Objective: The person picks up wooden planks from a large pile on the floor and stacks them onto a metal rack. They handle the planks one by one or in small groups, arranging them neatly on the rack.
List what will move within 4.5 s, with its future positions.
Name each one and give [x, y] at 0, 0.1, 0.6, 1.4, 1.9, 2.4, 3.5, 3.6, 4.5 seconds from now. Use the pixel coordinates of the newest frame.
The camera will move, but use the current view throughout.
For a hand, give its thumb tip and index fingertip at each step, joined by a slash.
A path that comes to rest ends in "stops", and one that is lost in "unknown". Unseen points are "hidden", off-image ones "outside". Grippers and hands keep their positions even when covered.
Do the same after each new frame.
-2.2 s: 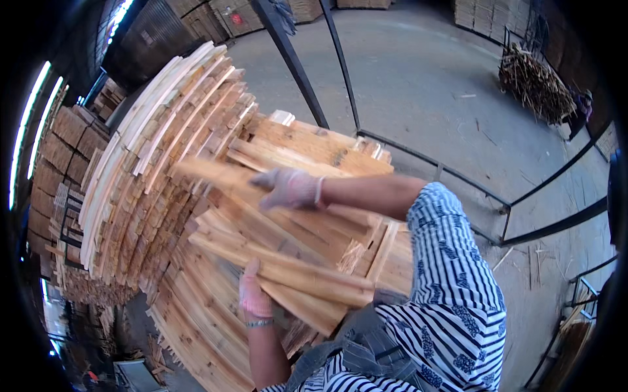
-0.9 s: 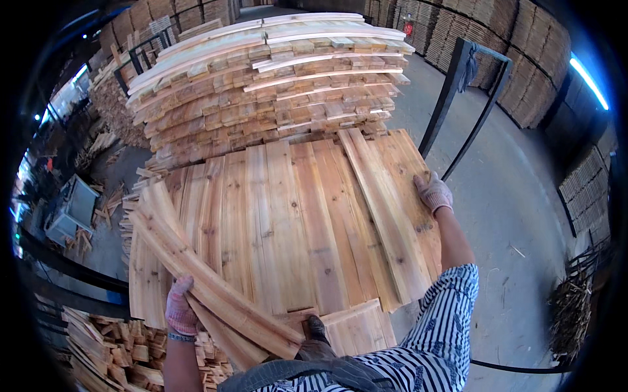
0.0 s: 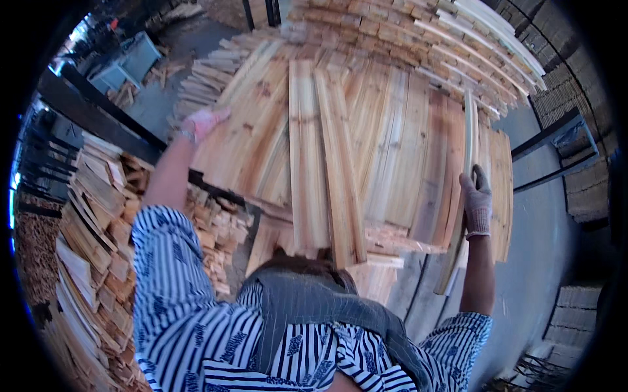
small bunch of wooden planks: [324, 162] [324, 162] [324, 162] [312, 164] [316, 167] [300, 155] [282, 203] [284, 206] [255, 205]
pale wooden plank: [468, 191] [474, 199] [453, 270] [447, 234] [476, 229] [436, 184] [444, 179] [443, 179] [519, 174]
left hand: [232, 107]/[223, 114] [233, 111]/[218, 116] [276, 105]/[263, 84] [344, 119]/[318, 111] [338, 112]/[322, 109] [324, 130]/[293, 89] [247, 175]/[258, 173] [247, 178]/[261, 173] [198, 150]/[202, 147]
right hand: [465, 176]/[475, 167] [473, 188]/[481, 181] [471, 269]/[474, 276] [468, 240]/[469, 252] [488, 219]/[505, 223] [427, 178]/[438, 160] [436, 182]/[443, 160] [435, 181]/[442, 160] [519, 168]/[527, 149]

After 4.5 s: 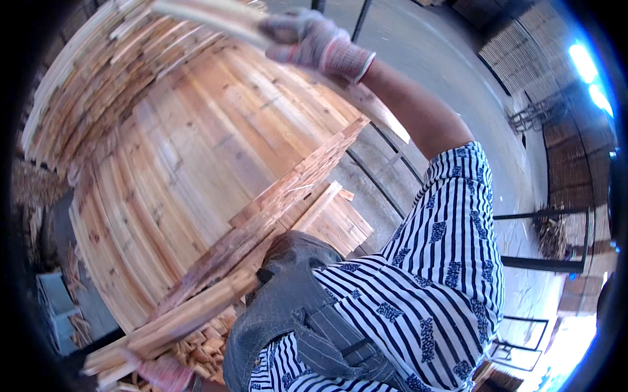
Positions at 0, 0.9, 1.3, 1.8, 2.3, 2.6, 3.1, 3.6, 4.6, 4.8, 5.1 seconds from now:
small bunch of wooden planks: [175, 325] [165, 217] [170, 221] [113, 213] [95, 191] [95, 182] [141, 120] [87, 266] stops
pale wooden plank: [294, 49] [300, 109] [291, 105] [317, 97] [319, 89] [248, 83] [216, 93] [223, 79] [208, 87] [205, 89] [199, 93]
narrow knotty wooden plank: hidden hidden hidden hidden hidden hidden hidden hidden [96, 222] [120, 221] [135, 226]
left hand: [123, 341]/[125, 330] [179, 246]/[150, 207] [180, 252]/[154, 216] [147, 213]/[131, 177] [127, 183]/[121, 152] [113, 192]/[107, 161] [116, 185]/[104, 159] [118, 188]/[103, 163] [94, 324]/[90, 310] [114, 309]/[113, 305] [129, 289]/[125, 284]
right hand: [271, 55]/[264, 27] [291, 86]/[295, 75] [305, 66]/[311, 63] [306, 107]/[303, 79] [316, 105]/[309, 81] [265, 83]/[247, 74] [211, 101]/[191, 102] [224, 90]/[201, 87] [97, 242]/[79, 218] [123, 238]/[101, 217] [148, 234]/[130, 216]

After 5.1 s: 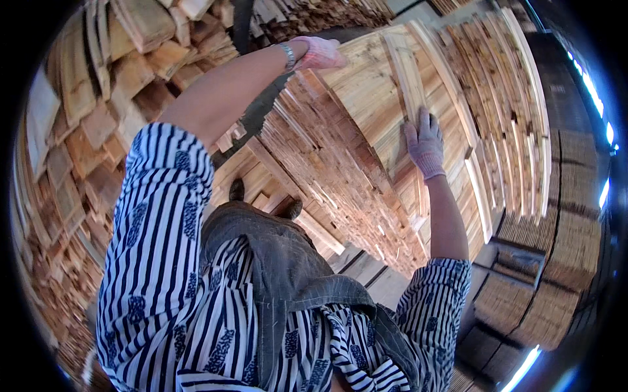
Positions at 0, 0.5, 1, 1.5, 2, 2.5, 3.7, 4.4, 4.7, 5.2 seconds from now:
narrow knotty wooden plank: [414, 113] [421, 163] [420, 165] [416, 115] [417, 119] [417, 115] [412, 113] [417, 112] [414, 118] [423, 140]
left hand: [347, 68]/[334, 51] [326, 43]/[332, 47] [355, 40]/[353, 53] [340, 57]/[346, 63] [337, 67]/[344, 69] [336, 60]/[345, 70] [333, 71]/[343, 72] unknown
right hand: [405, 127]/[422, 109] [402, 121]/[422, 104] [404, 124]/[425, 107] [406, 135]/[427, 116] [407, 142]/[429, 122] [406, 140]/[429, 118] [405, 145]/[426, 127] [412, 135]/[427, 117] [412, 137]/[424, 127] [413, 136]/[422, 127]

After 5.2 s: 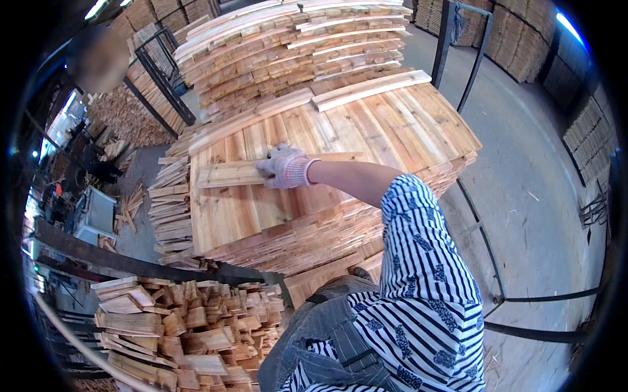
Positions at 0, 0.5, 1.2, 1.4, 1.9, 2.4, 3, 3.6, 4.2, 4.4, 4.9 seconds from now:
narrow knotty wooden plank: [280, 170] [402, 134] [399, 137] [400, 137] [409, 150] [367, 169] hidden hidden hidden hidden hidden
wide pinkish wooden plank: [83, 353] [296, 187] [270, 204] [273, 204] [280, 201] [235, 226] stops
left hand: [152, 369]/[130, 364] [235, 249]/[224, 209] [285, 210]/[275, 184] [285, 212]/[275, 185] [274, 215]/[271, 186] [302, 199]/[294, 189] unknown
right hand: [271, 182]/[269, 168] [414, 145]/[404, 132] [419, 148]/[403, 127] [418, 149]/[402, 128] [430, 152]/[407, 139] [371, 191]/[347, 175] [281, 339]/[265, 341] outside unknown

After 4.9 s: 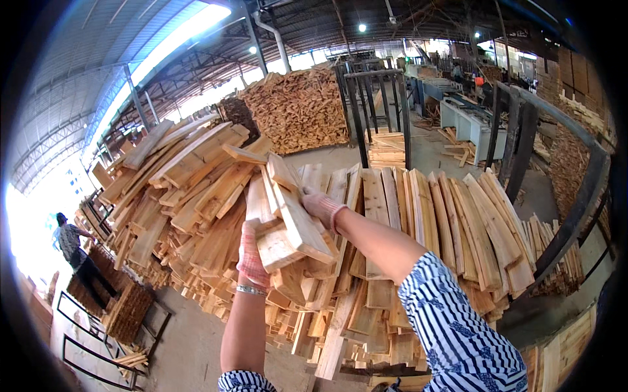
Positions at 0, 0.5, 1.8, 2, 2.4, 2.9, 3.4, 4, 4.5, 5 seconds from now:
large bundle of wooden planks: [285, 216] [380, 247] [382, 264] [389, 274] [390, 278] [389, 291] [411, 319] hidden hidden hidden
left hand: [253, 220]/[273, 215] [394, 313]/[354, 276] [363, 277]/[365, 268] [358, 276]/[365, 269] [357, 273]/[366, 267] [342, 280]/[359, 272] [345, 303]/[356, 286] [556, 355]/[556, 335] unknown
right hand: [297, 195]/[293, 192] [420, 244]/[412, 241] [382, 207]/[388, 202] [412, 224]/[416, 213] [443, 283]/[435, 281] [423, 291]/[437, 270] [441, 335]/[440, 305] unknown

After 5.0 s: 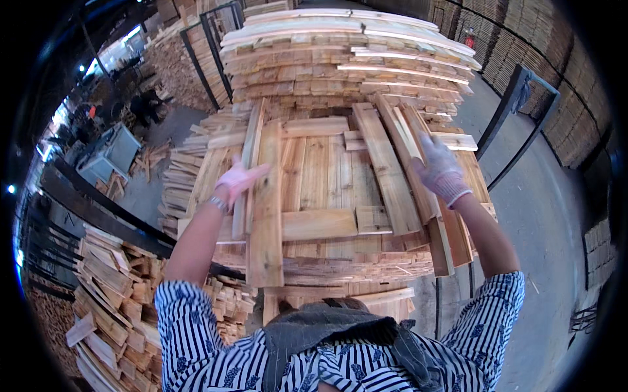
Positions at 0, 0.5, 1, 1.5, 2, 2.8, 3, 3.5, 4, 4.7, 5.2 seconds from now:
large bundle of wooden planks: [422, 176] [407, 172] stops
narrow whitish wooden plank: [247, 167] [212, 180] [206, 179] [203, 184] [205, 173] [206, 182] [207, 180] [202, 177] stops
wide knotty wooden plank: [266, 201] [277, 201] [238, 191] [251, 194] [245, 194] stops
light tan wooden plank: [389, 167] [389, 167] [389, 167] [389, 167] [389, 167] [359, 157] [319, 172] [274, 183] stops
brown wooden plank: hidden hidden hidden hidden hidden [380, 172] [380, 172] [380, 172] [347, 183] [304, 184] [304, 184]
pair of long wooden planks: hidden hidden hidden hidden hidden [396, 155] [396, 155] [396, 155] [396, 155] [394, 162] [357, 199]
left hand: [268, 168]/[241, 161] [228, 199]/[208, 176] [212, 187]/[204, 176] [211, 187]/[204, 175] [211, 180]/[206, 171] [210, 177]/[198, 171] [213, 172]/[201, 168] [209, 174]/[198, 169] stops
right hand: [416, 159]/[422, 133] [249, 205]/[273, 166] [218, 182]/[236, 167] [222, 179]/[242, 169] [217, 182]/[243, 163] [345, 165]/[355, 146] [307, 177]/[320, 163] [313, 159]/[327, 154] [358, 170]/[351, 167] [398, 168]/[404, 150] [354, 182]/[376, 164]

